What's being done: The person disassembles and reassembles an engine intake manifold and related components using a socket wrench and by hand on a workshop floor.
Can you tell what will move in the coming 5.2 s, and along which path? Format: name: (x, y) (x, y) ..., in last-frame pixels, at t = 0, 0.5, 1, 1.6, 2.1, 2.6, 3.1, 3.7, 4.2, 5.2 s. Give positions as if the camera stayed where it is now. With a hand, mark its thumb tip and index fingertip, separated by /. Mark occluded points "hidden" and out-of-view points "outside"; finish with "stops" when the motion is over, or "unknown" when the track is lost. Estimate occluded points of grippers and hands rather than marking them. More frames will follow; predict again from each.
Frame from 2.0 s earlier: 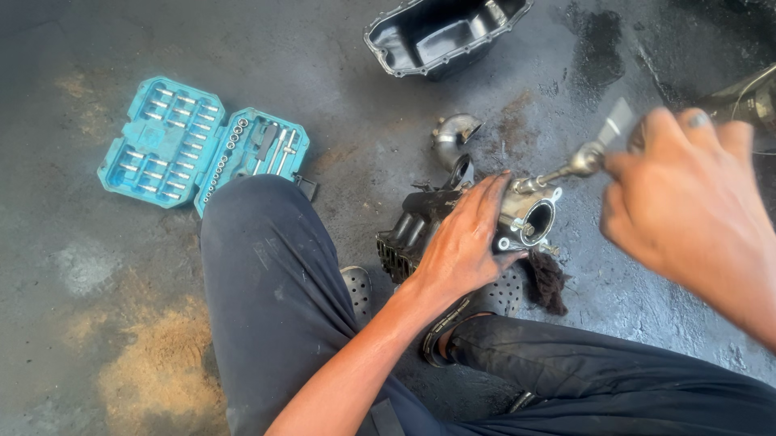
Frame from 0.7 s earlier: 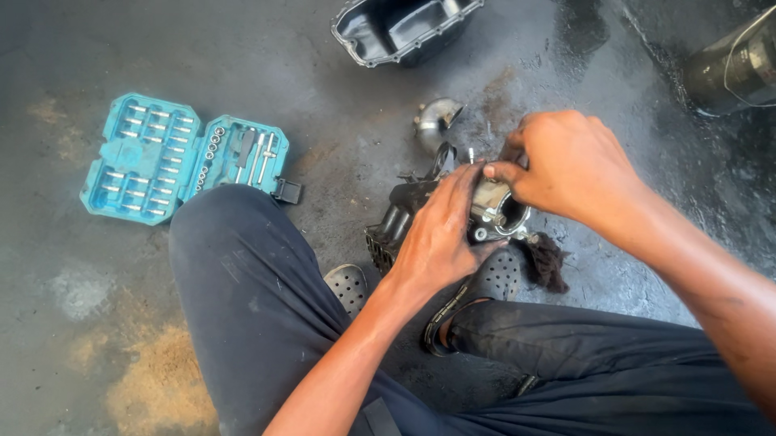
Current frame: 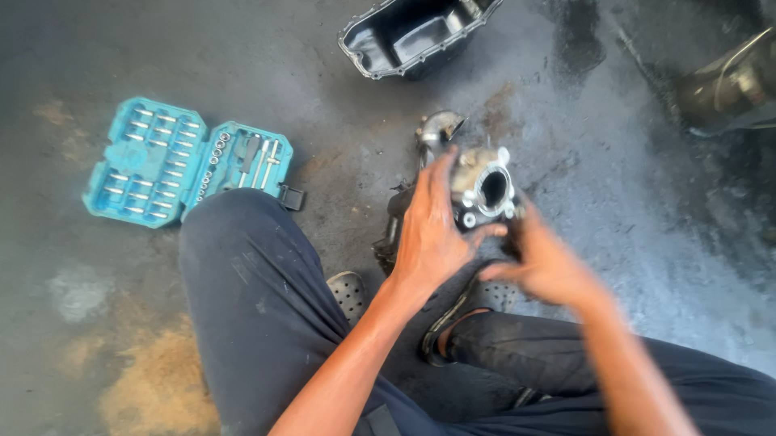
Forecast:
black intake manifold: (418, 220) (453, 224) (455, 220) (461, 224) (463, 215) (451, 212) (455, 207) (458, 193) (439, 181) (452, 170)
silver flanged pipe housing: (484, 185) (477, 173) (463, 170) (479, 164) (485, 171) (486, 170) (490, 169) (498, 157) (475, 119) (579, 95)
left hand: (507, 229)/(451, 142) (450, 162)/(467, 134) (449, 151)/(464, 138) (462, 146)/(469, 126) (479, 147)/(487, 131) (496, 139)/(487, 129) (524, 135)/(515, 120) (483, 236)/(456, 144) (456, 182)/(422, 134) (426, 170)/(437, 144)
right hand: (473, 274)/(503, 171) (434, 220)/(516, 159) (430, 220)/(515, 156) (436, 211)/(528, 161) (431, 208)/(532, 174) (421, 194)/(529, 187) (424, 189)/(530, 191) (458, 199)/(541, 183) (485, 224)/(540, 154) (543, 145)/(597, 69)

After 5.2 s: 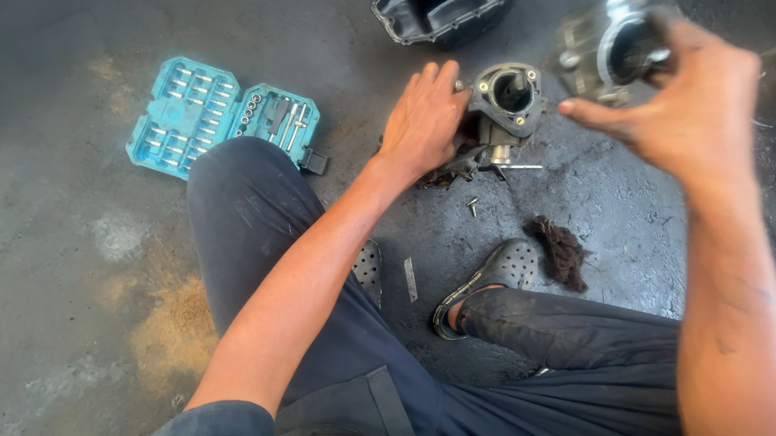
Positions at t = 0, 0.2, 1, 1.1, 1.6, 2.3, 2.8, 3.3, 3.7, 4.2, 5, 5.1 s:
black intake manifold: (470, 136) (471, 135) (469, 141) (469, 141) (468, 142) (473, 133) (449, 126) (465, 124) (470, 120) (467, 122) (465, 132) (466, 132)
silver flanged pipe housing: (616, 51) (688, 34) (550, 79) (530, 90) (524, 89) (730, 46) (489, 241) (471, 239) stops
small steel bolt: (473, 206) (473, 206) (473, 206) (473, 206) (473, 206) (473, 206) (473, 206) (473, 206) hidden hidden hidden (586, 64)
left hand: (443, 134)/(456, 106) (444, 131)/(456, 108) (447, 128)/(459, 108) (452, 127)/(461, 105) (453, 119)/(465, 99) (443, 129)/(457, 104) (436, 134)/(443, 85) (446, 136)/(451, 88) (450, 135)/(458, 90) (446, 137)/(458, 91) (445, 143)/(455, 105) (438, 141)/(454, 108)
right hand: (568, 105)/(639, 19) (632, 100)/(704, 33) (513, 129)/(586, 35) (502, 141)/(565, 50) (494, 146)/(557, 56) (657, 98)/(766, 26) (484, 260)/(511, 228) (481, 219)/(500, 213) (472, 210)/(484, 205) (518, 185)/(510, 185) (566, 101)/(567, 102) (596, 64)/(598, 56)

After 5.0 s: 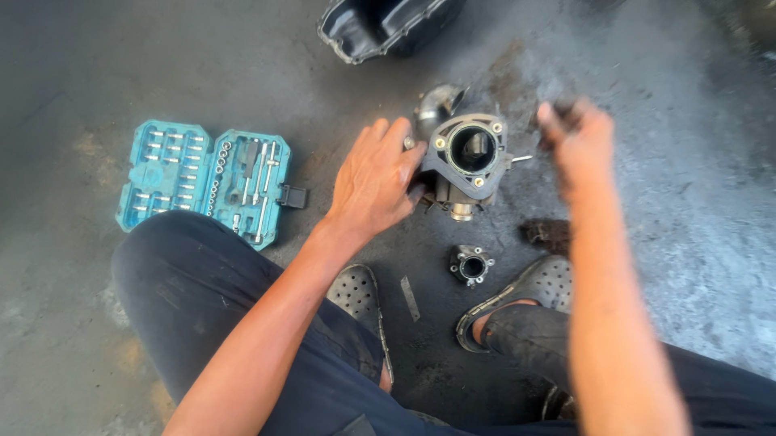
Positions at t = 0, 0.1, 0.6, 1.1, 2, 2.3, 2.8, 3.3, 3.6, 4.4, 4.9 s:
black intake manifold: (436, 176) (437, 174) (433, 178) (420, 175) (407, 175) (406, 179) (407, 180) (404, 180) (405, 181) stops
small steel bolt: hidden (555, 78) (508, 174) (484, 181) (458, 177) (459, 182) (455, 182) (449, 181) (454, 182) (455, 186) (459, 189)
left hand: (417, 189)/(419, 149) (410, 189)/(420, 152) (407, 187)/(419, 161) (395, 196)/(403, 158) (400, 185)/(404, 162) (400, 184)/(405, 164) (400, 185)/(404, 168) (400, 183)/(404, 168) (401, 182)/(403, 169) (402, 186)/(405, 172) (405, 186)/(408, 177)
right hand: (542, 113)/(543, 113) (565, 79)/(566, 68) (516, 178)/(519, 162) (496, 200)/(505, 175) (477, 197)/(482, 177) (474, 196)/(492, 182) (467, 196)/(481, 179) (474, 192)/(471, 173) (475, 196)/(479, 178) (465, 193)/(493, 195) (465, 203)/(494, 194)

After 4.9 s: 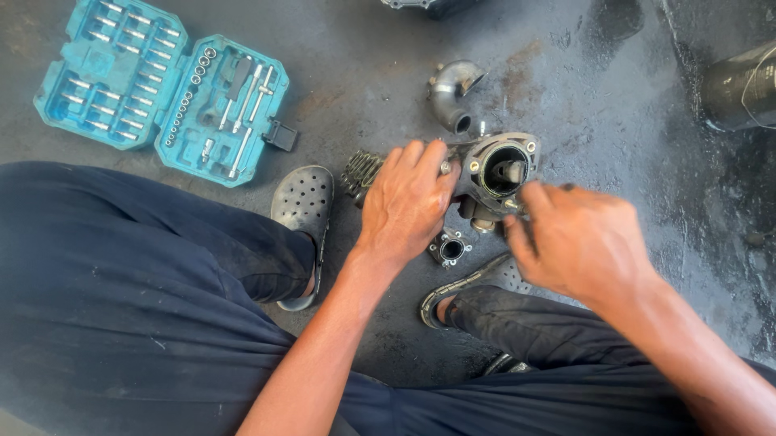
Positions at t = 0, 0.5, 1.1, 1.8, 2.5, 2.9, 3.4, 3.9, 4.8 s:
small steel bolt: hidden hidden hidden hidden (562, 165) (539, 156) stops
left hand: (445, 180)/(451, 171) (446, 179)/(451, 170) (445, 181)/(454, 168) (445, 187)/(455, 173) (433, 195)/(454, 163) (439, 191)/(456, 169) (446, 186)/(458, 171) (447, 188)/(456, 176) (445, 194)/(459, 173)
right hand: (506, 216)/(539, 214) (503, 225)/(542, 215) (510, 226)/(535, 213) (503, 231)/(541, 219) (572, 174)/(575, 158) (553, 169)/(557, 158) (554, 176)/(570, 166) (544, 174)/(572, 172) (541, 171)/(569, 180)

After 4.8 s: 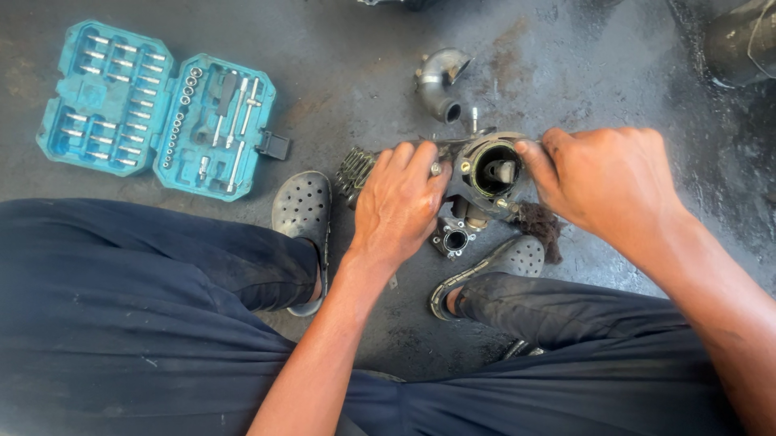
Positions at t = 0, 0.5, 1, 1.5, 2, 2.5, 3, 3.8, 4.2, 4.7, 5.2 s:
black intake manifold: (441, 177) (441, 180) (444, 178) (444, 178) (445, 177) (447, 177) (448, 177) (452, 182) (444, 189) (445, 194) (450, 182)
small steel bolt: (504, 203) (507, 208) (508, 208) (507, 209) (507, 208) (508, 208) (510, 207) (511, 206) (514, 205) (519, 204) (523, 203)
small steel bolt: (524, 144) (530, 150) (531, 151) (533, 152) (529, 149) (533, 150) hidden hidden hidden hidden (541, 143)
left hand: (434, 188)/(446, 166) (438, 185)/(445, 172) (441, 188)/(444, 177) (438, 187)/(445, 174) (436, 190)/(449, 170) (434, 193)/(451, 167) (432, 194)/(451, 166) (430, 198)/(455, 165) (433, 191)/(439, 170) (446, 181)/(447, 165) (449, 185)/(461, 145)
right hand: (529, 155)/(560, 161) (523, 155)/(557, 152) (531, 154)/(564, 161) (528, 162)/(561, 154) (527, 164)/(562, 161) (531, 163)/(558, 155) (533, 158)/(565, 156) (504, 166)/(534, 145) (455, 188)/(472, 151) (465, 180)/(479, 160) (543, 196)/(551, 176)

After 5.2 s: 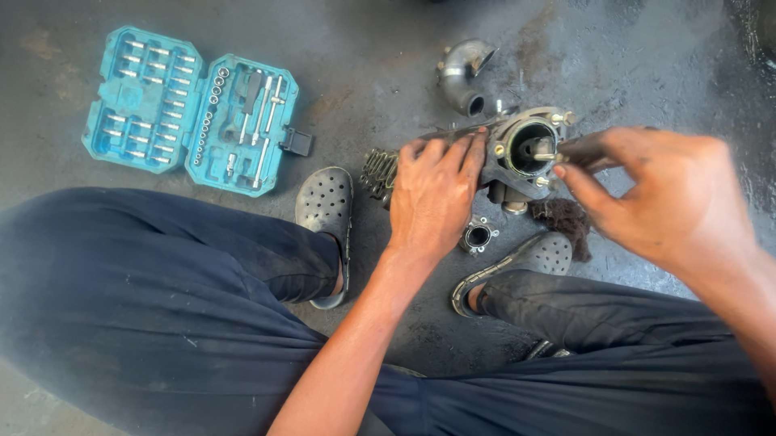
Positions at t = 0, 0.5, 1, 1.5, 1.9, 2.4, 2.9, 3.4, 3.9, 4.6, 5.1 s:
small steel bolt: (546, 156) (510, 159) (509, 158) (510, 159) (512, 160) (513, 161) (515, 161) (517, 160) hidden hidden (515, 168)
left hand: (467, 167)/(478, 126) (468, 174)/(483, 130) (472, 174)/(486, 134) (475, 176)/(487, 137) (476, 177)/(487, 136) stops
right hand: (562, 170)/(571, 150) (533, 178)/(540, 159) (519, 171)/(549, 164) (506, 168)/(549, 183) (508, 169)/(548, 173) (512, 176)/(541, 157) (509, 178)/(551, 171) (520, 186)/(550, 165) (510, 175)/(545, 169) (516, 179)/(555, 179) (514, 184)/(554, 169)

